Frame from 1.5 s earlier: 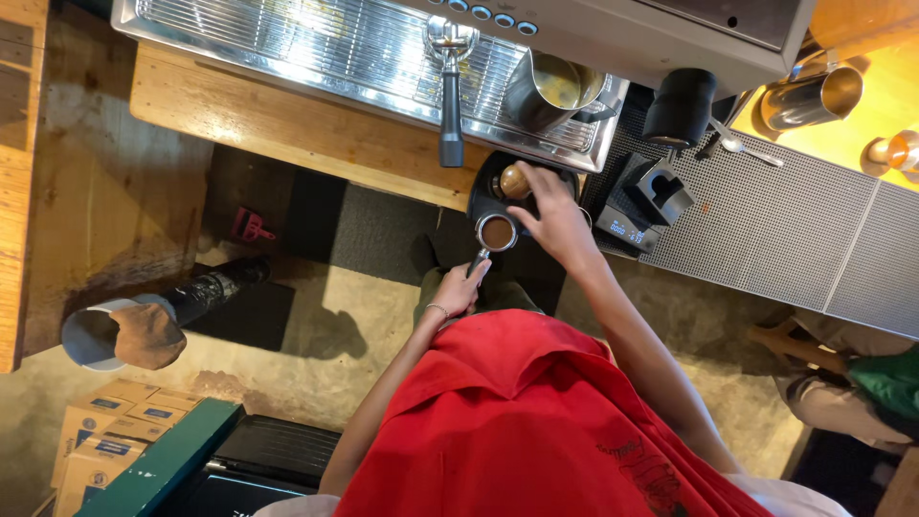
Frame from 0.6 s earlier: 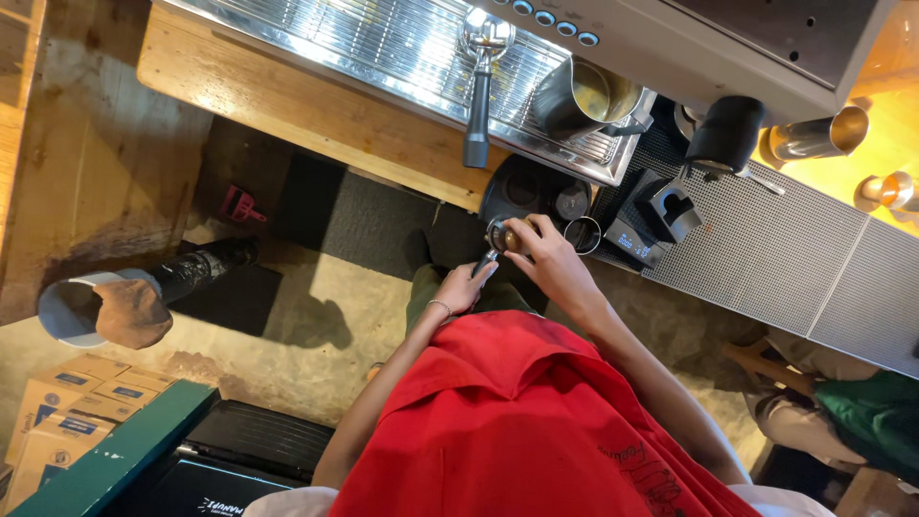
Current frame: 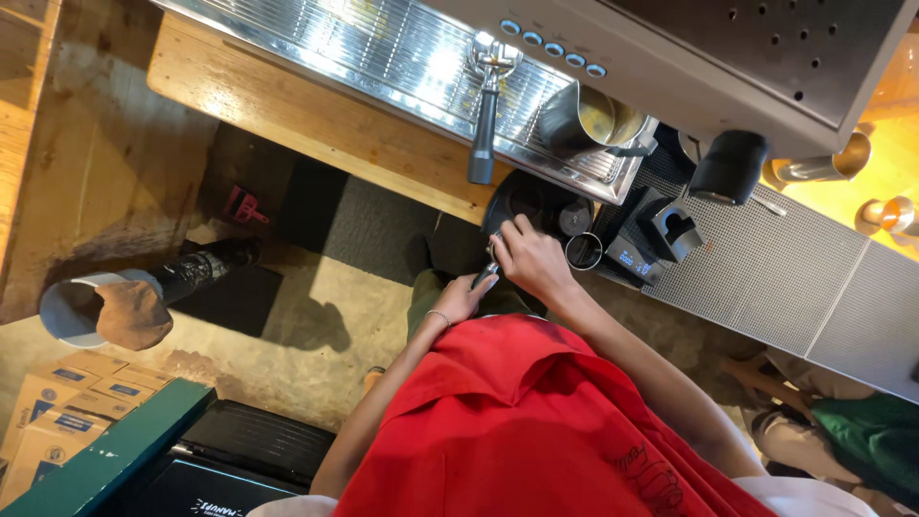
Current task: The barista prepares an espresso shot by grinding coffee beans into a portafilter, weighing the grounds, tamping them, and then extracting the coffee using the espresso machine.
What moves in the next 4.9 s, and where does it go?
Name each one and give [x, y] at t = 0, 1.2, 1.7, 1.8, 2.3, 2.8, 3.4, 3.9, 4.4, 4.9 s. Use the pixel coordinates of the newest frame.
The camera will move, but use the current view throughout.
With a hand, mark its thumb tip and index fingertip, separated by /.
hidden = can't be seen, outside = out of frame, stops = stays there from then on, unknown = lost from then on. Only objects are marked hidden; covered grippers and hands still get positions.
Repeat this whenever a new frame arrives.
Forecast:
black-handled steel portafilter: [491, 267] [489, 264] [500, 263] [499, 263] [459, 291] [424, 300] [431, 282] [393, 207] [296, 31] outside
wooden-handled tamper: [503, 247] [507, 248] [531, 199] [531, 197] [542, 203] stops
left hand: [494, 275]/[482, 297] [494, 274]/[482, 295] [495, 279]/[482, 300] [493, 277]/[481, 298] [458, 306]/[441, 324] [413, 314]/[395, 329] [427, 294]/[412, 324] [365, 225]/[389, 267] [204, 107]/[257, 143] [224, 91]/[247, 103]
right hand: [490, 241]/[507, 240] [498, 260]/[519, 243] [527, 215]/[535, 186] [527, 213]/[536, 186] [455, 244]/[462, 256] [430, 336]/[412, 288] [428, 252]/[426, 247] [376, 239]/[367, 225] [276, 51]/[270, 44] outside

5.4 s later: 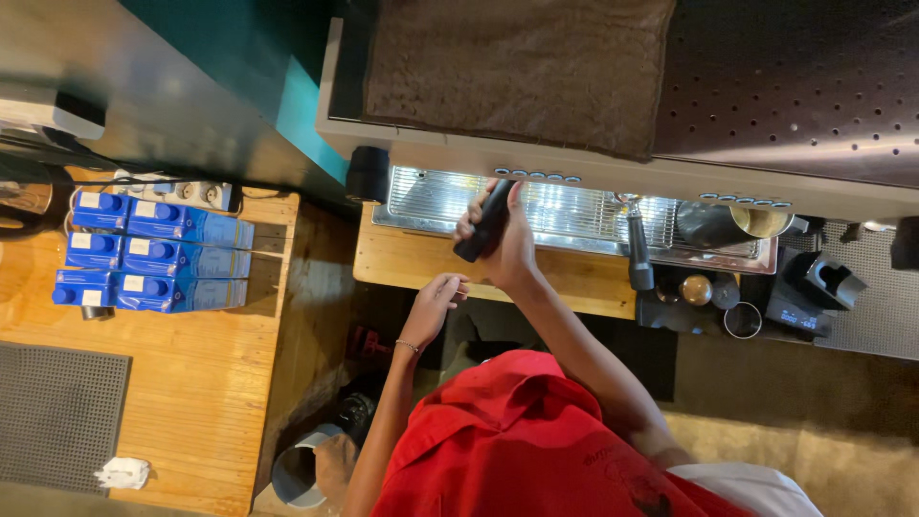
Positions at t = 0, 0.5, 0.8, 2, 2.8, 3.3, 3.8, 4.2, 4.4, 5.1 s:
dark metal pitcher: [732, 224] [732, 224] [732, 224] [752, 235] [572, 231] [520, 201] stops
left hand: [455, 280]/[466, 282] [498, 275]/[509, 275] [580, 277]/[591, 277] [760, 260]/[756, 208] [573, 269]/[551, 219] [510, 229]/[483, 178] [514, 214]/[481, 165] [475, 207]/[482, 207] [507, 196]/[503, 203] [483, 189]/[489, 210]
right hand: [522, 183]/[488, 188] [537, 235]/[523, 229] [613, 265]/[606, 254] [816, 267]/[819, 241] [633, 247]/[625, 232] [568, 210]/[561, 199] [568, 203]/[575, 183] [533, 239]/[530, 235] [519, 247]/[515, 240] [534, 256]/[528, 247]

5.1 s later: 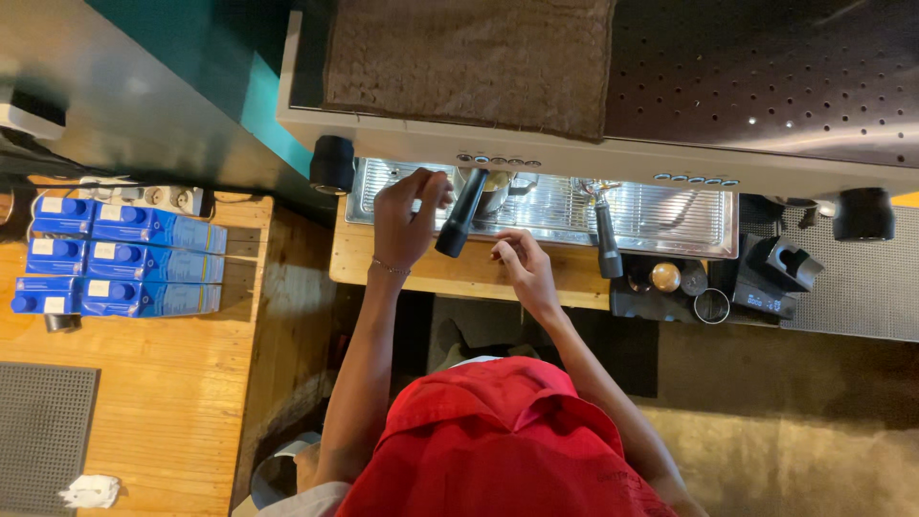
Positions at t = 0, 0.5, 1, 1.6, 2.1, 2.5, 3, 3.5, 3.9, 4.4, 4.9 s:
black-handled steel portafilter: [603, 221] [603, 221] [604, 211] [646, 267] [787, 289] [815, 276] [837, 274] [840, 273] [854, 277] stops
metal dosing ring: [711, 306] [711, 306] [711, 306] [711, 306] [711, 306] [719, 309] [704, 307] [744, 306] [830, 256] [844, 254] [844, 254]
left hand: [441, 172]/[450, 194] [476, 253]/[483, 245] [519, 261]/[529, 257] [599, 287]/[610, 286] [750, 302]/[761, 299] [783, 310]/[788, 301] [741, 336]/[749, 290] [786, 332]/[777, 290] [846, 280]/[870, 227] [855, 288]/[858, 224] [765, 296]/[766, 276]
right hand: [501, 243]/[495, 235] [522, 250]/[516, 242] [589, 230]/[618, 213] [635, 294]/[660, 288] [794, 314]/[813, 304] [839, 301]/[831, 289] [865, 286]/[852, 291] [869, 283]/[857, 292] [878, 288]/[878, 283] [836, 323]/[835, 307] [838, 306]/[827, 301]

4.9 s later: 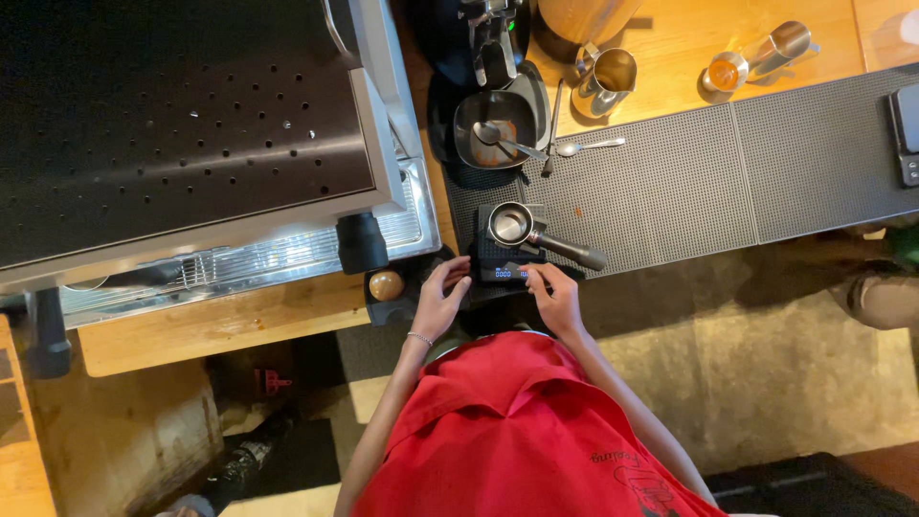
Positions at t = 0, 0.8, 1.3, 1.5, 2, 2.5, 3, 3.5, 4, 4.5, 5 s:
black-handled steel portafilter: [538, 238] [538, 238] [538, 238] [536, 234] [530, 227] [512, 107] [501, 73] [498, 75] stops
metal dosing ring: [510, 223] [510, 223] [510, 223] [509, 220] [506, 211] [502, 74] [494, 37] stops
left hand: [469, 279]/[468, 257] [467, 273]/[475, 258] [465, 273]/[476, 257] [472, 261]/[480, 246] [475, 236]/[481, 220] [480, 234]/[479, 212] [482, 234]/[479, 212] [481, 239]/[479, 218] [478, 251]/[476, 228] [475, 260]/[473, 239] [474, 270]/[472, 250]
right hand: [530, 272]/[521, 270] [533, 269]/[522, 267] [559, 257]/[553, 248] [546, 248]/[569, 217] [547, 248]/[565, 242] [522, 145]/[525, 144] [498, 106]/[507, 101] [494, 106]/[498, 105] [496, 113]/[502, 103] [538, 182]/[546, 163] [532, 235]/[525, 224]

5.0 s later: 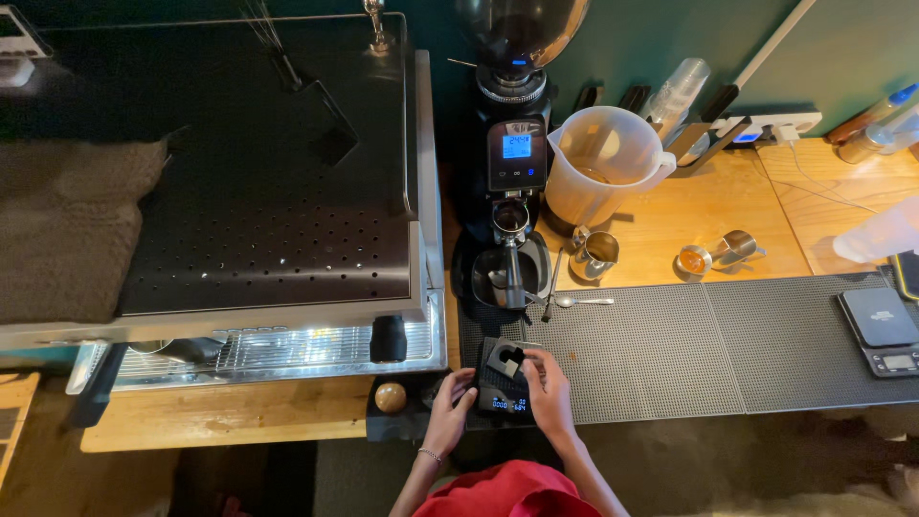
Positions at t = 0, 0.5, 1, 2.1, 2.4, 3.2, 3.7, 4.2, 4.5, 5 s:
left hand: [473, 391]/[474, 373] [469, 394]/[473, 380] [465, 398]/[471, 384] [416, 418]/[419, 400] [402, 426]/[406, 410] [424, 430]/[429, 413] [434, 429]/[438, 411] [443, 423]/[447, 404] stops
right hand: [527, 364]/[522, 354] [519, 380]/[509, 379] [517, 384]/[504, 385] [460, 397]/[448, 406] [445, 407]/[433, 414] [467, 410]/[455, 416] [480, 405]/[469, 412] [488, 398]/[476, 405] stops

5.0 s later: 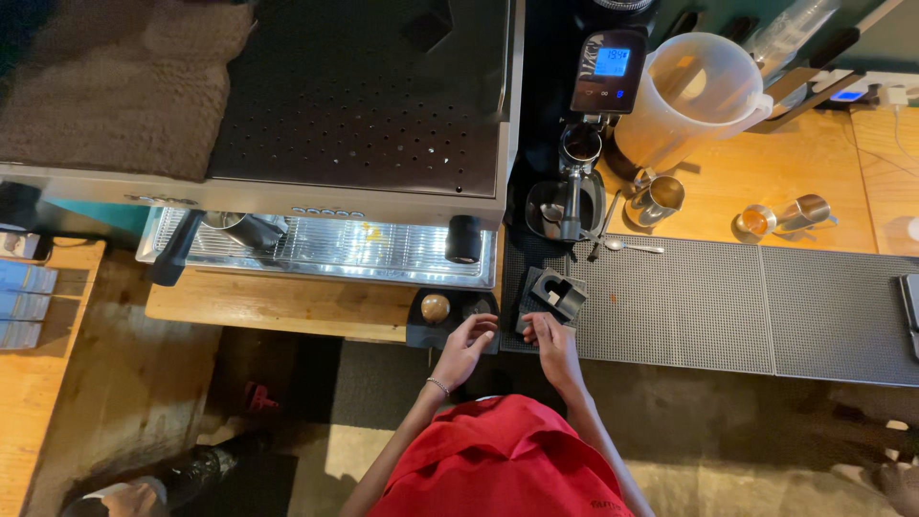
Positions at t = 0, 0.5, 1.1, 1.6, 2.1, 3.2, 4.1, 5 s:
left hand: [491, 333]/[497, 318] [494, 329]/[500, 315] [499, 332]/[505, 320] [511, 341]/[515, 325] [493, 347]/[497, 331] [418, 342]/[425, 327] [426, 342]/[433, 328] [429, 341]/[436, 326]
right hand: [538, 316]/[523, 323] [538, 316]/[524, 321] [540, 320]/[525, 325] [550, 327]/[534, 333] [540, 327]/[524, 333] [450, 330]/[438, 334] stops

